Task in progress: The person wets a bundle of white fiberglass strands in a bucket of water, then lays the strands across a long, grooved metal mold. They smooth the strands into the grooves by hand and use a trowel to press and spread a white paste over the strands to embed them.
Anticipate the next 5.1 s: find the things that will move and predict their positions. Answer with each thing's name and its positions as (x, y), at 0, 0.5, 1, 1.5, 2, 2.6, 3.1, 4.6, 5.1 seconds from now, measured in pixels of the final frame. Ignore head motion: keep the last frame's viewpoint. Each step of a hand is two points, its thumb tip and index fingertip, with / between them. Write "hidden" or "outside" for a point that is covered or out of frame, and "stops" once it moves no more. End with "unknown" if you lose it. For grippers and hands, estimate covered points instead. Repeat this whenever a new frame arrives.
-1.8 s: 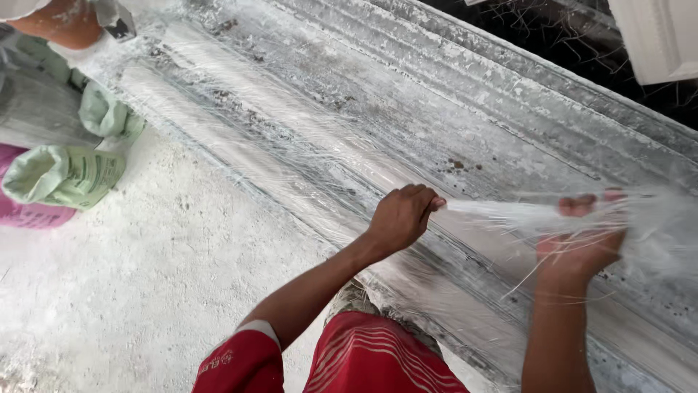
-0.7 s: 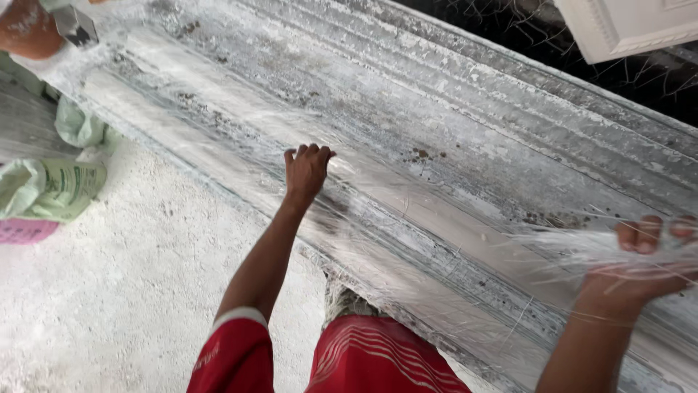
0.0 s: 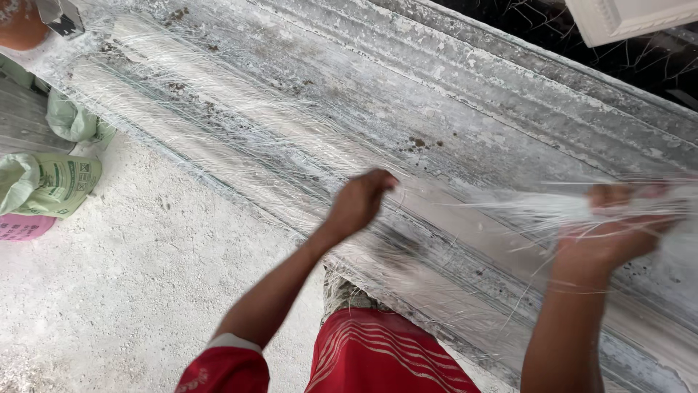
bundle of white fiberglass strands: (605, 207) (551, 223) (683, 253) outside (594, 285) outside outside outside outside
left hand: (386, 180)/(393, 182) (397, 167)/(400, 166) (444, 211)/(438, 215) (395, 191)/(392, 186) (465, 251)/(462, 259) (462, 233)/(459, 231) (595, 344)/(580, 334) (559, 293)/(549, 291) (570, 295)/(564, 271)
right hand: (674, 221)/(647, 189) (594, 211)/(581, 186) outside outside (650, 282)/(617, 265) outside outside outside outside

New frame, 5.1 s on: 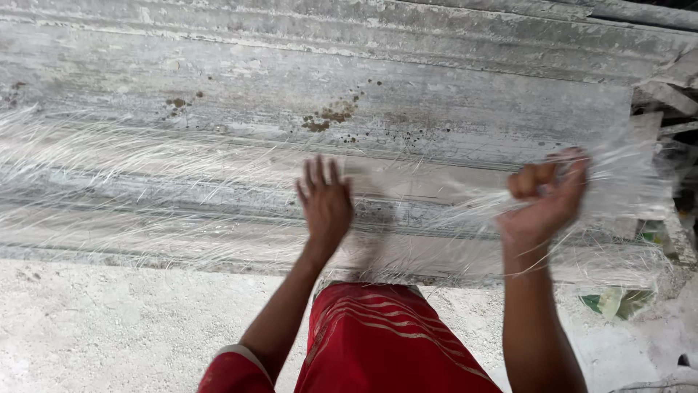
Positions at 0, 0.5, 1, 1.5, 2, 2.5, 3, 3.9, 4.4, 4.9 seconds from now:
bundle of white fiberglass strands: (562, 186) outside outside outside outside (680, 154) (298, 201) outside outside outside
left hand: (354, 183)/(343, 164) (435, 193)/(430, 193) (550, 221)/(543, 224) (566, 212)/(549, 190) (413, 161)/(411, 161) (320, 142)/(312, 142) (90, 223)/(96, 214) outside outside outside
right hand: (594, 165)/(559, 168) outside outside outside outside outside (285, 182)/(282, 194) outside outside outside

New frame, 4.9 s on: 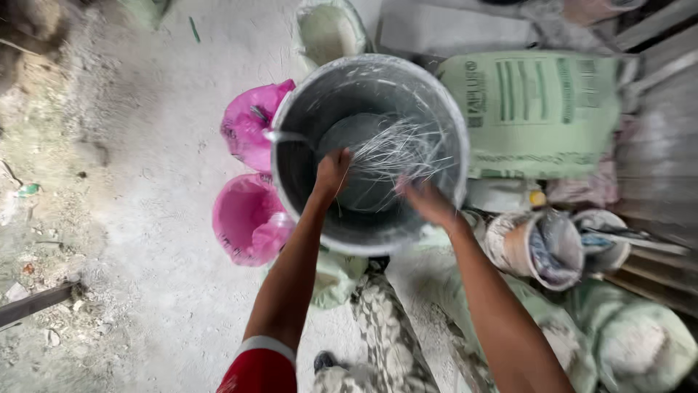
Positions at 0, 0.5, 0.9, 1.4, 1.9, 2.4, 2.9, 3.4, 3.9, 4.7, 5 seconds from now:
bundle of white fiberglass strands: (395, 153) (370, 173) (376, 172) (378, 163) (454, 177) outside outside outside outside outside outside
left hand: (350, 146)/(346, 151) (369, 170)/(339, 150) (371, 180)/(365, 168) (362, 176)/(367, 153) (456, 179)/(475, 152) outside outside outside outside outside outside
right hand: (409, 170)/(411, 158) (417, 250)/(415, 240) (409, 236)/(409, 230) (388, 181)/(398, 160) (442, 200)/(444, 140) outside outside outside outside outside outside

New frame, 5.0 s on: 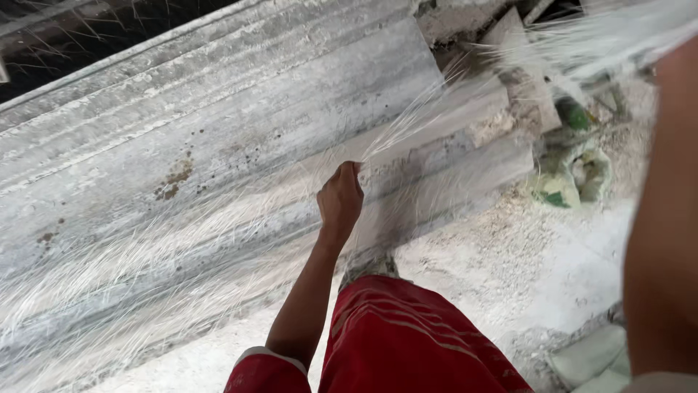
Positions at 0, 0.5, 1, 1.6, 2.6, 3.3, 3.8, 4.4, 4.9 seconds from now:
bundle of white fiberglass strands: (643, 33) (448, 93) (356, 185) (349, 224) outside (555, 15) (562, 44) outside outside
left hand: (349, 174)/(348, 172) (389, 178)/(393, 171) (386, 269)/(395, 265) (389, 305)/(398, 296) (385, 169)/(389, 166) (443, 121)/(443, 125) (495, 93)/(480, 89) (486, 84)/(468, 77) (478, 100)/(464, 106)
right hand: outside (461, 60)/(432, 57) (324, 154)/(310, 161) (316, 203)/(304, 213) outside outside outside outside outside

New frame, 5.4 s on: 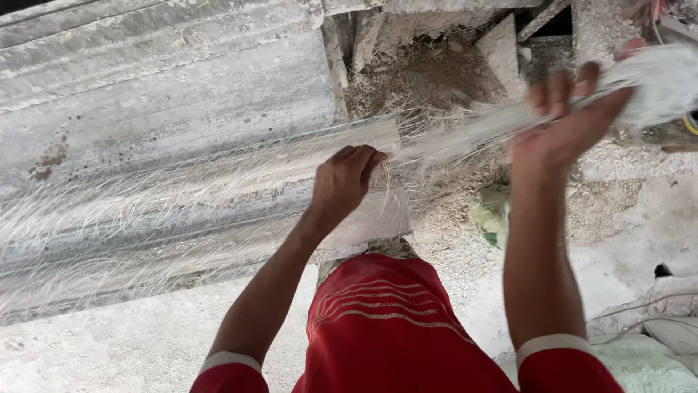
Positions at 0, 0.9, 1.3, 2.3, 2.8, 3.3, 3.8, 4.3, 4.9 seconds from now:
bundle of white fiberglass strands: (567, 104) (471, 67) (205, 149) outside outside outside outside outside outside
left hand: (384, 156)/(383, 159) (296, 143)/(263, 117) (134, 349)/(138, 332) outside outside outside outside outside outside
right hand: (638, 94)/(611, 61) (524, 48)/(496, 16) (185, 104)/(172, 106) outside unknown

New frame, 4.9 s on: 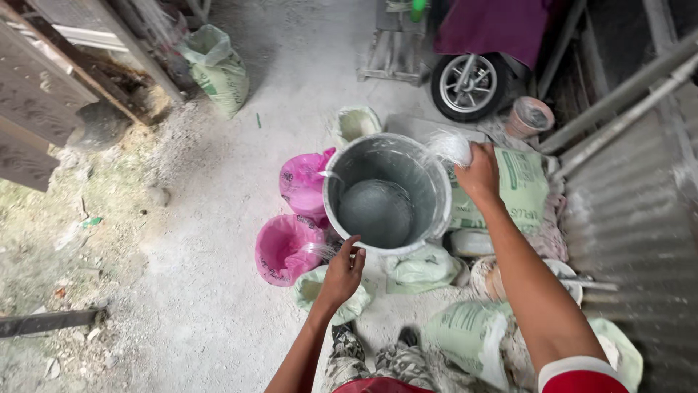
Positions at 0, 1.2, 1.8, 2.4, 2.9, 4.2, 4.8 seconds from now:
bundle of white fiberglass strands: (450, 150) (407, 144) (406, 133) hidden hidden hidden hidden
left hand: (364, 251)/(359, 238) (358, 239)/(350, 228) (354, 245)/(346, 233) (410, 253)/(407, 234) (403, 375)/(400, 360) outside outside
right hand: (457, 158)/(465, 144) (422, 124)/(428, 119) (419, 128)/(426, 112) (448, 201)/(426, 193) outside outside outside

